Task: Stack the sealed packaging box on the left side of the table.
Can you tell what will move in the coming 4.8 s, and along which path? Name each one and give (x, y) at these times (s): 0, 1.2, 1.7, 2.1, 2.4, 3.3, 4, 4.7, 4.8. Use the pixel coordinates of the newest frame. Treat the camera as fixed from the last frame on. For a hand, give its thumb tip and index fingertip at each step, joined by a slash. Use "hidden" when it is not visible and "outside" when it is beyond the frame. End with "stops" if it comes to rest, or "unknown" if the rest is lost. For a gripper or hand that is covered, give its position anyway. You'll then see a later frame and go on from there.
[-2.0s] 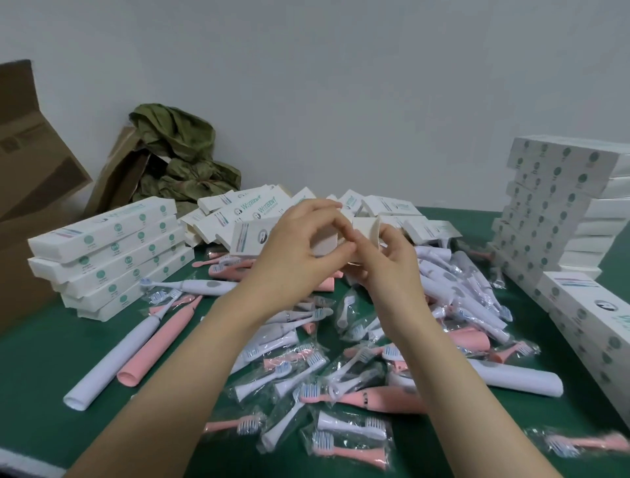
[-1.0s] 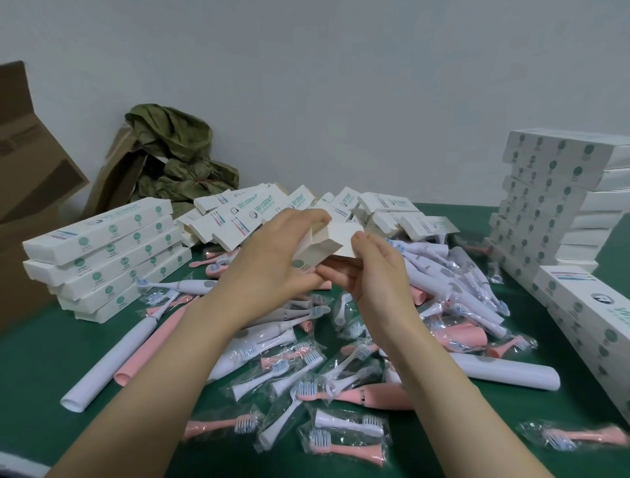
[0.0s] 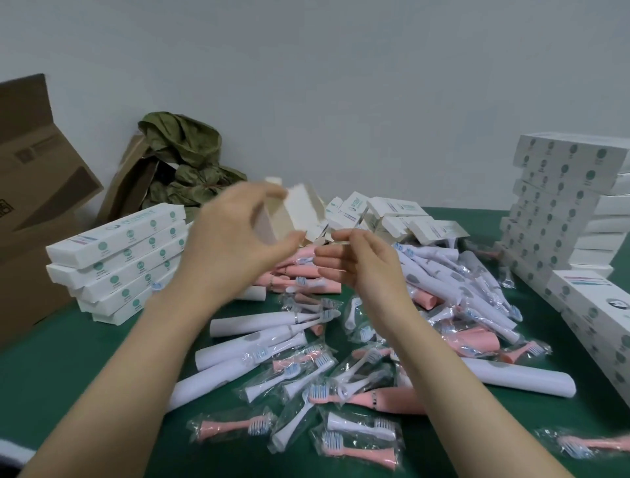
white toothbrush packaging box: (268, 225) (255, 257) (286, 247) (269, 238) (258, 250) (282, 261) (283, 261) (268, 265) (266, 265)
white electric toothbrush: hidden (414, 169) (339, 207) (290, 218) (277, 230) hidden hidden hidden hidden
wrapped white brush head: (280, 348) (280, 348) (280, 348) (280, 348) (280, 348) (329, 220) hidden hidden hidden
wrapped white brush head: (272, 381) (272, 381) (272, 381) (272, 381) (272, 381) (272, 381) (272, 381) (275, 366) (280, 343)
left hand: (303, 231)/(287, 193) (307, 242)/(291, 211) (341, 234)/(324, 200) (306, 228)/(298, 185) (292, 234)/(278, 196) (341, 260)/(324, 207) (336, 259)/(326, 202) (322, 258)/(305, 211) (319, 259)/(302, 211)
right hand: (347, 232)/(328, 239) (435, 154)/(432, 151) (349, 196)/(385, 155) (301, 217)/(302, 219) (295, 297)/(294, 304) (352, 212)/(350, 205) (323, 229)/(318, 227) (286, 351)/(285, 342) (296, 335)/(299, 335)

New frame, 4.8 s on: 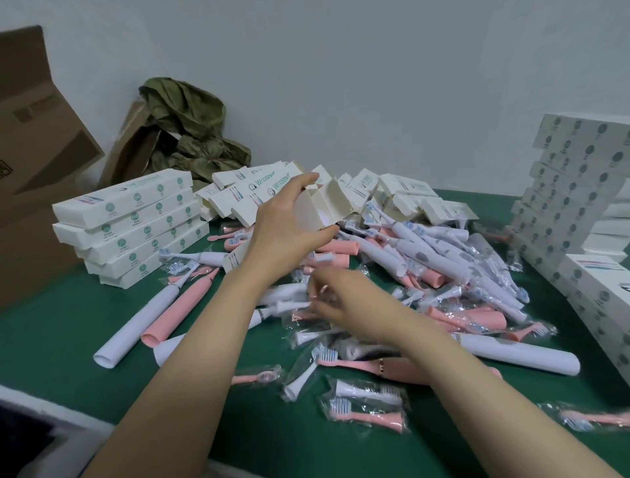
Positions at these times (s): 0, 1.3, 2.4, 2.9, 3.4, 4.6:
white toothbrush packaging box: (281, 231) (305, 231) (318, 220) (321, 227) (312, 231) (103, 152)
wrapped white brush head: (293, 307) (360, 205) hidden hidden hidden hidden
left hand: (335, 227)/(319, 177) (357, 246)/(350, 185) (357, 230)/(346, 203) (338, 256)/(328, 197) (338, 252)/(331, 208) (147, 184)/(110, 169)
right hand: (308, 302)/(312, 302) (374, 203)/(371, 183) (364, 208)/(352, 210) (362, 208)/(349, 183) (355, 221)/(352, 192) (344, 288)/(338, 280)

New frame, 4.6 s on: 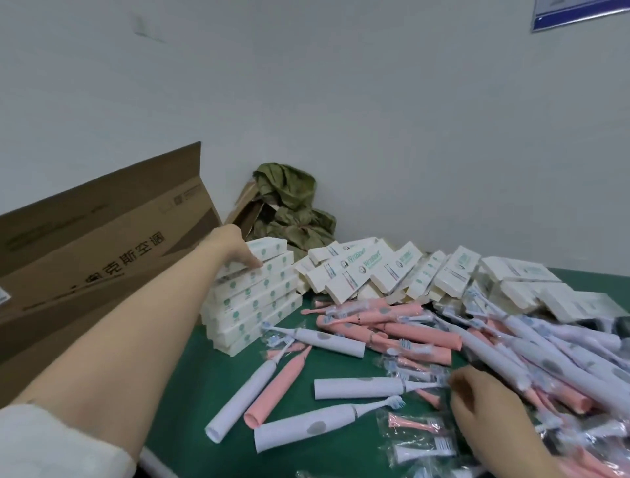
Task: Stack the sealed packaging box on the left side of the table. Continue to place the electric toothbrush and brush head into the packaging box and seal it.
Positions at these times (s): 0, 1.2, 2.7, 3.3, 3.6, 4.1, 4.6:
white toothbrush packaging box: (396, 266) (398, 261) (441, 257) (447, 264) (428, 271) (431, 281) (442, 283)
left hand: (263, 265)/(238, 252) (408, 293)/(392, 282) (431, 249)/(400, 214) (484, 277)/(438, 219) (453, 285)/(421, 230) (460, 295)/(421, 237) (471, 299)/(430, 237)
right hand: (450, 394)/(441, 382) (440, 379)/(431, 374) (489, 289)/(465, 323) (477, 237)/(462, 215) (446, 246)/(435, 222) (454, 248)/(443, 228) (464, 252)/(459, 229)

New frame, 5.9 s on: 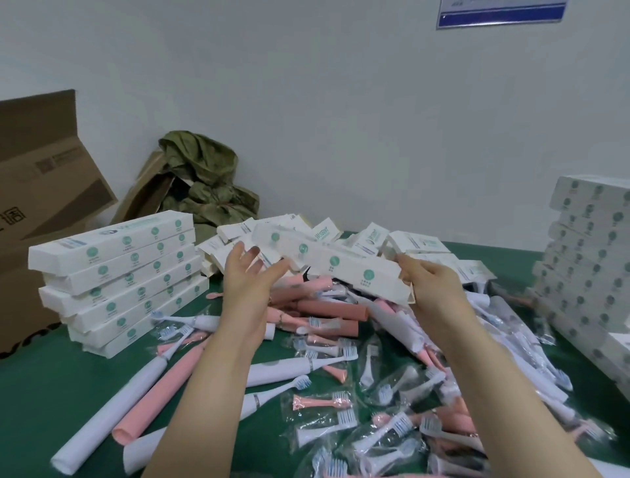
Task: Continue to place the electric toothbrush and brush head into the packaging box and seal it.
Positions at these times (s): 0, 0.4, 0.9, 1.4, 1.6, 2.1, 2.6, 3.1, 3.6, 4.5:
white toothbrush packaging box: (330, 261) (284, 266) (300, 267) (313, 263) (313, 263) (315, 263) (276, 251) (274, 274) (268, 298) (294, 305)
pink electric toothbrush: (320, 325) (320, 325) (320, 325) (320, 325) (320, 325) (320, 325) (320, 325) (320, 325) (383, 278) (408, 236)
left hand: (286, 258)/(256, 240) (292, 262)/(290, 258) (347, 265)/(347, 268) (333, 256)/(339, 266) (331, 261)/(340, 249) (346, 282)/(337, 219) (289, 267)/(280, 213) (306, 282)/(283, 226) (322, 287)/(288, 232) (354, 291)/(327, 234)
right hand: (396, 261)/(395, 279) (347, 260)/(349, 274) (361, 260)/(360, 275) (370, 266)/(355, 272) (367, 265)/(347, 265) (365, 259)/(348, 258) (370, 274)/(359, 271) (358, 322)/(355, 315) (420, 258)/(417, 242) (441, 211)/(456, 174)

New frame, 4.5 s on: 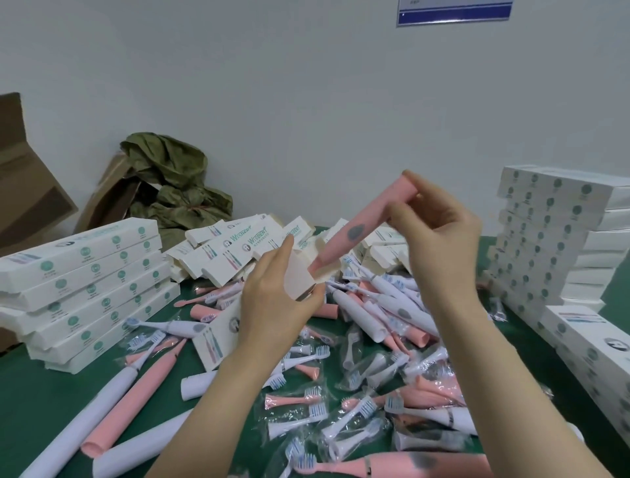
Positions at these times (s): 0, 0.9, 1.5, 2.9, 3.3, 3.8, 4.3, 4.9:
white toothbrush packaging box: (261, 304) (228, 309) (230, 317) (237, 325) (227, 309) (227, 318) (221, 324) (241, 323)
pink electric toothbrush: (354, 231) (282, 271) (279, 278) hidden (270, 275) (276, 283) hidden hidden
wrapped pink brush head: (306, 370) (304, 368) (343, 269) hidden hidden hidden hidden hidden
wrapped pink brush head: hidden (286, 335) (286, 335) (286, 335) (286, 335) (305, 311) (316, 280) (294, 271)
left hand: (319, 285)/(290, 232) (293, 282)/(261, 229) (295, 294)/(267, 238) (309, 300)/(279, 240) (287, 281)/(246, 229) (294, 291)/(258, 237) (289, 293)/(255, 240) (306, 301)/(276, 246)
right hand: (390, 204)/(401, 169) (300, 365)/(309, 365) (364, 254)/(357, 262) (304, 256)/(298, 264) (351, 260)/(336, 274) (320, 303)/(327, 312) (347, 284)/(352, 295) (299, 266)/(299, 259)

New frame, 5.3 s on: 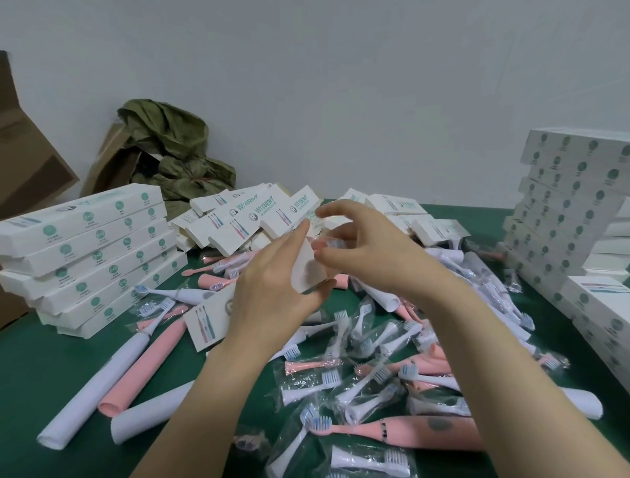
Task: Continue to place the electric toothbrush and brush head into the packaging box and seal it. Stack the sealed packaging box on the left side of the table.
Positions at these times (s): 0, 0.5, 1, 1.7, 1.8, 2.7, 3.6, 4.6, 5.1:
white toothbrush packaging box: (254, 294) (245, 295) (260, 284) (248, 287) (251, 285) (276, 274) (83, 169) (56, 197) (56, 197)
left hand: (328, 280)/(302, 221) (314, 273)/(290, 215) (339, 293)/(314, 206) (313, 254)/(308, 239) (325, 260)/(304, 222) (313, 270)/(302, 236) (118, 188)/(85, 171) (236, 218)/(240, 196) (240, 242)/(224, 221)
right hand: (316, 249)/(307, 223) (301, 244)/(288, 241) (332, 234)/(331, 258) (315, 237)/(308, 266) (318, 229)/(300, 250) (318, 234)/(315, 207) (318, 304)/(313, 302) (314, 304)/(309, 296) (326, 307)/(321, 304)

